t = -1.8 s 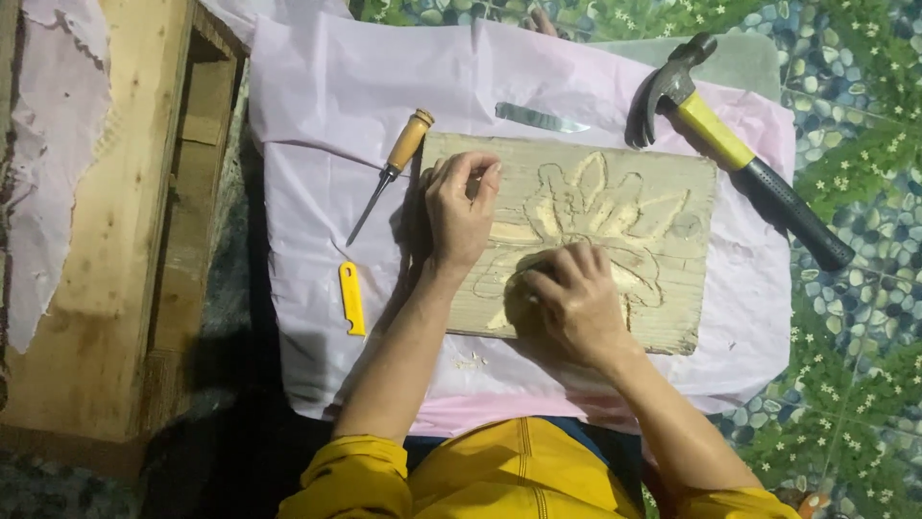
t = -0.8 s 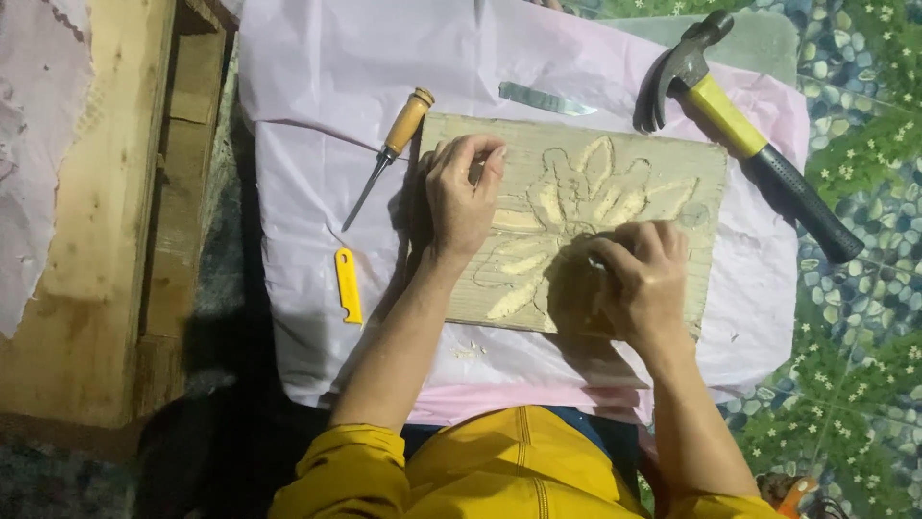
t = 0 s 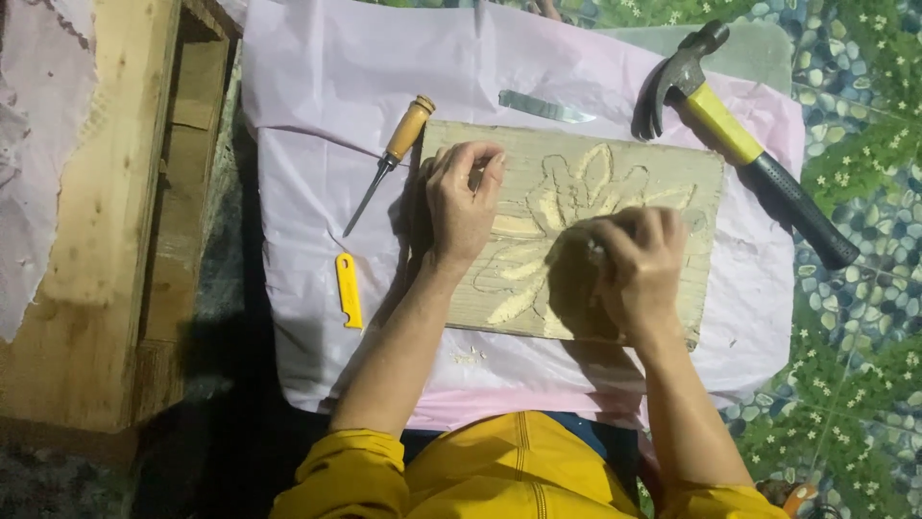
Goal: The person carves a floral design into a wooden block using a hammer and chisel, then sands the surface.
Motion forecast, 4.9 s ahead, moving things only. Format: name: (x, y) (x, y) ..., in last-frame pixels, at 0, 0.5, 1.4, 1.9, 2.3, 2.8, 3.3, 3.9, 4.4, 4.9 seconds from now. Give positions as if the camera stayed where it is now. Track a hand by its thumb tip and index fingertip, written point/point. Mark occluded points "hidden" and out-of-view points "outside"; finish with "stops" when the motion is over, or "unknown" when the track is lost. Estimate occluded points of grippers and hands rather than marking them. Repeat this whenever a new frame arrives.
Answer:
wooden-handled chisel: (390, 159) (390, 159) (390, 159) (390, 159) (390, 159) (390, 159) (390, 159) (335, 129) (314, 171) (406, 240)
yellow and black claw hammer: (745, 150) (745, 150) (745, 150) (745, 150) (745, 150) (745, 150) (745, 150) (745, 150) (742, 163) (754, 178)
small blue sandpaper piece: (595, 252) (581, 234) (531, 292) (554, 277) (613, 268) (754, 239) (487, 186) (443, 227) (408, 260) (408, 260)
left hand: (504, 155)/(499, 155) (507, 156)/(502, 156) (502, 156)/(499, 156) (504, 155)/(502, 153) (509, 162)/(506, 161) (532, 299)/(537, 257) (406, 233)/(391, 211) (351, 131)/(338, 111) (343, 166)/(318, 145) (446, 235)/(427, 211)
right hand: (605, 229)/(591, 239) (586, 225)/(575, 223) (537, 286)/(525, 278) (565, 260)/(550, 260) (616, 259)/(605, 249) (719, 240)/(724, 237) (507, 177)/(496, 166) (414, 201)/(401, 189) (691, 144)/(729, 113) (713, 136)/(731, 137)

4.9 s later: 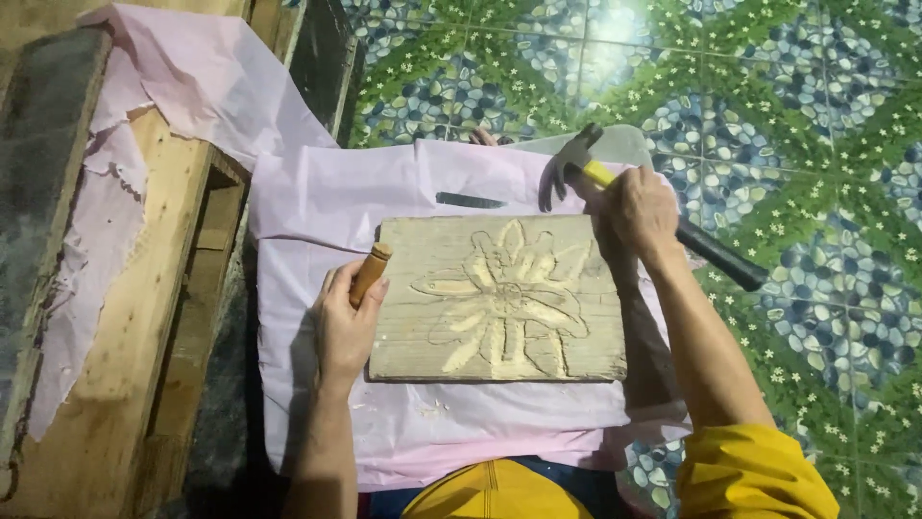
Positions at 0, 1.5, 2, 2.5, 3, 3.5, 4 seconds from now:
wooden-handled chisel: (359, 288) (462, 238) (509, 232) (498, 236) (495, 248) (380, 306) (375, 307)
yellow and black claw hammer: (648, 212) (611, 330) (612, 330) (604, 322) (609, 321) (606, 317) (669, 339)
left hand: (387, 279)/(373, 266) (486, 249)/(488, 233) (531, 232)/(532, 221) (512, 242)/(519, 219) (513, 248)/(513, 245) (399, 304)/(384, 298) (395, 305)/(373, 289)
right hand: (615, 191)/(629, 189) (612, 299)/(610, 307) (626, 301)/(605, 302) (614, 298)/(594, 293) (612, 291)/(594, 283) (600, 285)/(591, 276) (652, 319)/(662, 308)

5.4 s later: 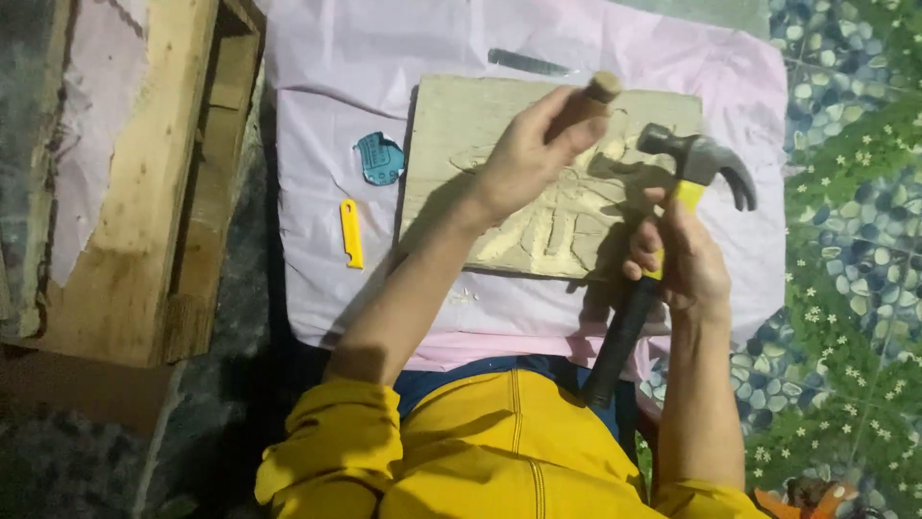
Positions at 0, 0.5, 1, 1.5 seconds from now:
wooden-handled chisel: (572, 120) (622, 117) (592, 135) (589, 128)
yellow and black claw hammer: (663, 251) (694, 253) (699, 198) (696, 188)
left hand: (600, 130)/(612, 100) (644, 120)/(656, 111) (615, 112)/(623, 112) (606, 94)/(620, 109)
right hand: (682, 198)/(652, 193) (693, 225)/(682, 208) (687, 177)/(690, 148) (683, 168)/(687, 142)

